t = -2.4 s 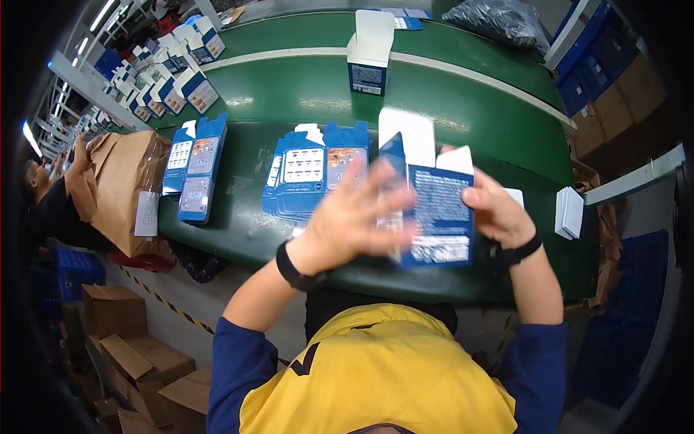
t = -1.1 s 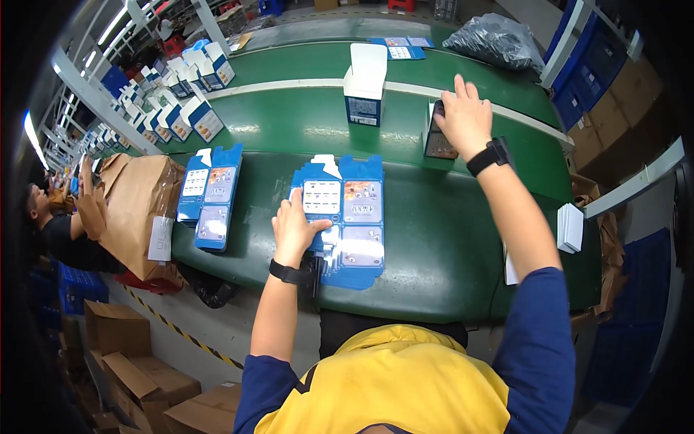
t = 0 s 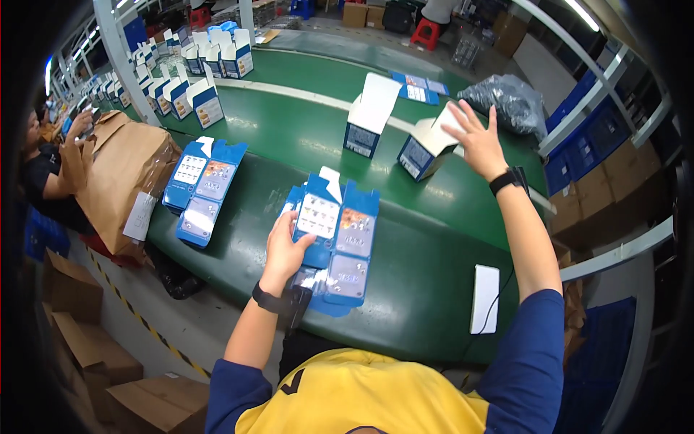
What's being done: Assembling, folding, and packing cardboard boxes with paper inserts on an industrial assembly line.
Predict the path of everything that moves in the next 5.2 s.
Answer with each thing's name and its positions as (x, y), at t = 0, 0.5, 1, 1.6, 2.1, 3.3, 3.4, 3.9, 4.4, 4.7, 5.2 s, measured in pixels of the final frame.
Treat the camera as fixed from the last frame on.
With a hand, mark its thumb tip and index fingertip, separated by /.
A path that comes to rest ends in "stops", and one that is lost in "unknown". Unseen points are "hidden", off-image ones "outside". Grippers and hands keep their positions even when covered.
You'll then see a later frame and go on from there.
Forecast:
blue and white carton: (336, 233) (374, 285) (425, 311) (475, 322) (483, 323) (515, 358) (501, 352) (491, 332) (423, 194) (439, 155) (444, 164)
blue and white carton: hidden (338, 244) (338, 244) (338, 244) (338, 244) (338, 244) (338, 244) (338, 244) (338, 244) (338, 244) (354, 253)
left hand: (314, 240)/(298, 214) (365, 282)/(323, 221) (373, 282)/(364, 250) (387, 318)/(406, 267) (401, 346)/(416, 341) (415, 358)/(442, 319) (428, 352)/(444, 298) (422, 356)/(437, 319) (341, 253)/(365, 232) (320, 263)/(304, 208) (329, 272)/(316, 215)
right hand: (466, 149)/(444, 130) (386, 312)/(387, 292) (376, 364)/(405, 310) (423, 392)/(471, 267) (504, 357)/(478, 265) (466, 345)/(451, 298) (513, 324)/(482, 275) (511, 300)/(499, 247) (437, 215)/(454, 166) (436, 182)/(473, 154) (355, 277)/(388, 241)

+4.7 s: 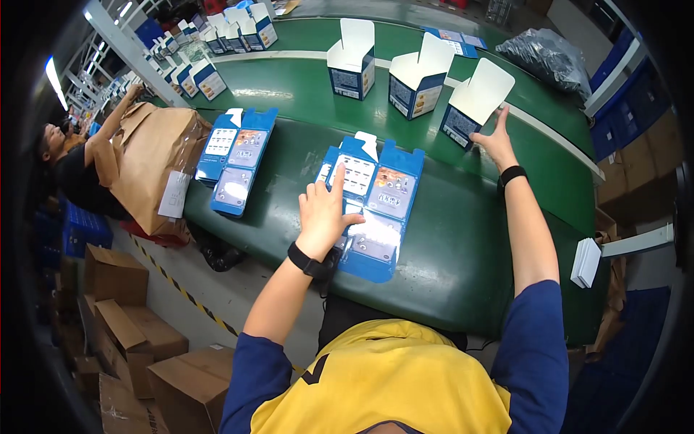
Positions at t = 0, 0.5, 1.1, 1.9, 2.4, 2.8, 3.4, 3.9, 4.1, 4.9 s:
blue and white carton: (372, 199) (392, 209) (397, 269) (494, 285) (487, 296) (487, 301) (477, 312) (489, 312) (487, 274) (482, 119)
blue and white carton: hidden hidden (403, 211) (403, 211) (403, 211) (403, 211) (403, 211) (403, 211) (403, 211) (390, 214)
left hand: (358, 221)/(339, 166) (367, 230)/(352, 173) (373, 243)/(363, 176) (429, 278)/(448, 254) (438, 305)/(454, 291) (437, 305)/(451, 288) (439, 316)/(468, 268) (442, 308)/(472, 249) (436, 301)/(455, 316) (372, 213)/(358, 181)
right hand: (471, 136)/(507, 108) (393, 233)/(425, 196) (421, 290)/(417, 268) (464, 338)/(503, 236) (479, 302)/(508, 244) (459, 318)/(475, 266) (450, 296)/(462, 255) (534, 269)/(508, 222) (516, 265)/(495, 215) (447, 206)/(463, 191)

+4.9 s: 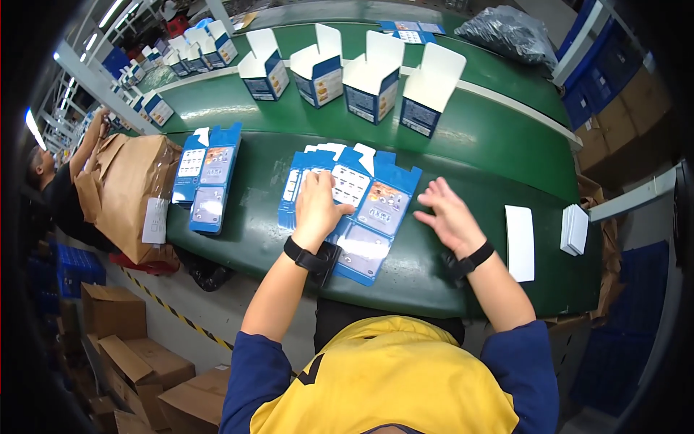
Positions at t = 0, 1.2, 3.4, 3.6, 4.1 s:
blue and white carton: (365, 208) (459, 269) (498, 310) (497, 303) (475, 244)
left hand: (349, 210)/(331, 180) (409, 289)/(414, 223) (458, 326)/(468, 237) (452, 347)/(461, 249) (437, 259)/(452, 274)
right hand: (422, 193)/(438, 177) (455, 331)/(504, 193) (554, 262)/(516, 207) (543, 229)/(507, 198) (494, 195)/(486, 167)

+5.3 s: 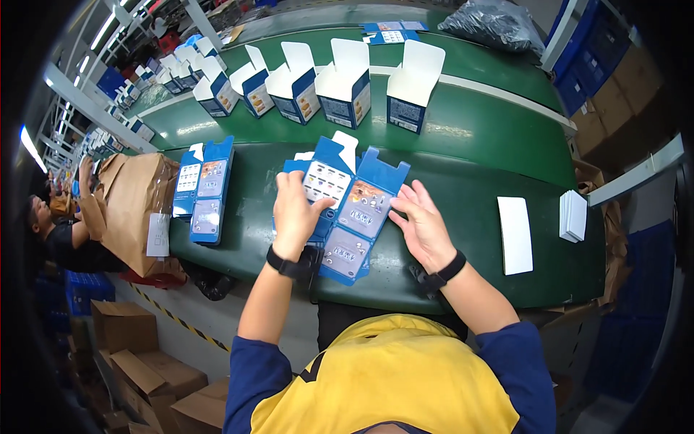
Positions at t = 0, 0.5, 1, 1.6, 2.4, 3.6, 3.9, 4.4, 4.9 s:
blue and white carton: (349, 206) (352, 264) (435, 274) (444, 289) (434, 293) (481, 312) (474, 316) (479, 270) (454, 221)
left hand: (328, 205)/(305, 184) (331, 249)/(322, 195) (407, 281)/(398, 219) (427, 304)/(437, 288) (425, 309)/(449, 276) (465, 321)/(462, 257) (452, 357)/(470, 256) (457, 295)/(480, 332) (447, 278)/(426, 175)
right hand: (392, 200)/(409, 184) (363, 295)/(374, 231) (437, 336)/(471, 195) (486, 302)/(485, 218) (434, 292)/(440, 243) (560, 301)/(525, 214) (535, 291)/(523, 220) (529, 284)/(487, 217) (469, 275)/(508, 199)

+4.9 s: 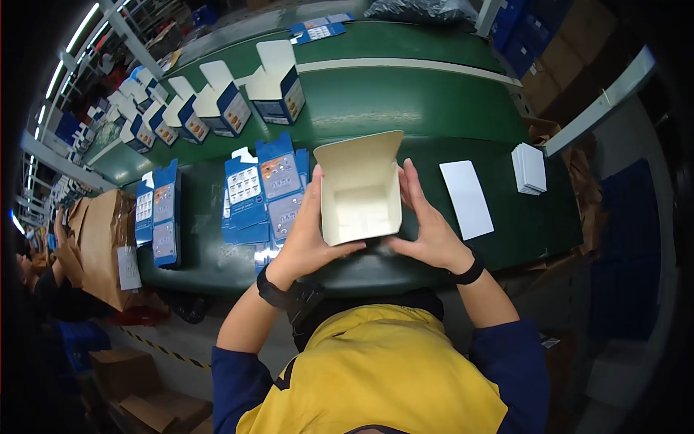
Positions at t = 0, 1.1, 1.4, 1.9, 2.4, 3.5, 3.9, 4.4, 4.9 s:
blue and white carton: (360, 195) (372, 165) stops
white and brown cardboard insert: (466, 200) (481, 188) (437, 237) (446, 231) (451, 234) (457, 232) (458, 219) (436, 218) (455, 243)
white folded paper leaflet: (529, 168) (529, 168) (529, 168) (529, 168) (529, 168) (531, 165) (518, 192) (448, 236) (471, 253)
left hand: (363, 251)/(315, 159) (406, 265)/(423, 236) (423, 241)/(407, 201) (411, 246)/(399, 267) (421, 240)/(412, 241) (413, 245)/(433, 219) (421, 235)/(434, 209) (436, 247)/(430, 212) (418, 263)/(429, 251)
right hand: (388, 244)/(408, 162) (498, 217)/(499, 204) (475, 253)/(473, 240) (428, 228)/(456, 218) (454, 241)/(465, 232) (543, 175)/(542, 175) (552, 201)/(545, 201) (481, 215)/(475, 214) (485, 255)/(515, 216)

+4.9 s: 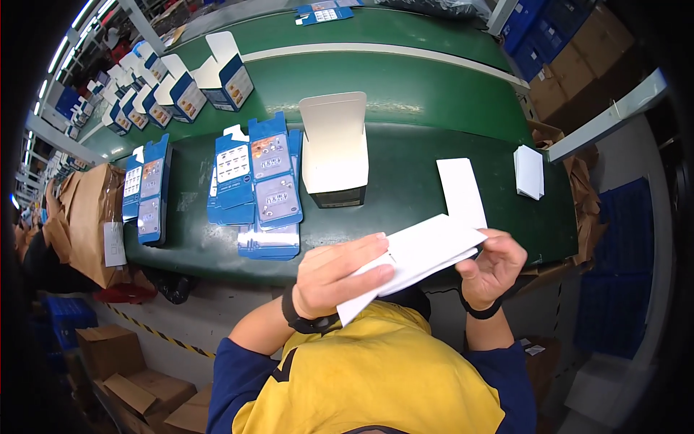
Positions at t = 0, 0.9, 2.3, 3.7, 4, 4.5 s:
blue and white carton: (335, 157) (335, 157) (349, 167) (372, 183) (377, 184) (362, 185)
white and brown cardboard insert: (412, 258) (387, 286) (452, 128) (366, 182) (367, 189) (363, 182)
white folded paper leaflet: (434, 268) (412, 303) (362, 188) hidden hidden hidden
left hand: (373, 271)/(383, 262) (361, 266)/(363, 264) (362, 213)/(306, 135) (370, 234)/(363, 181) (365, 235)/(364, 188) (357, 239)/(353, 182)
right hand: (450, 272)/(492, 234) (403, 276)/(397, 250) (422, 170)/(456, 111) (397, 223)/(366, 204) (398, 225)/(374, 212) (377, 215)/(364, 216)

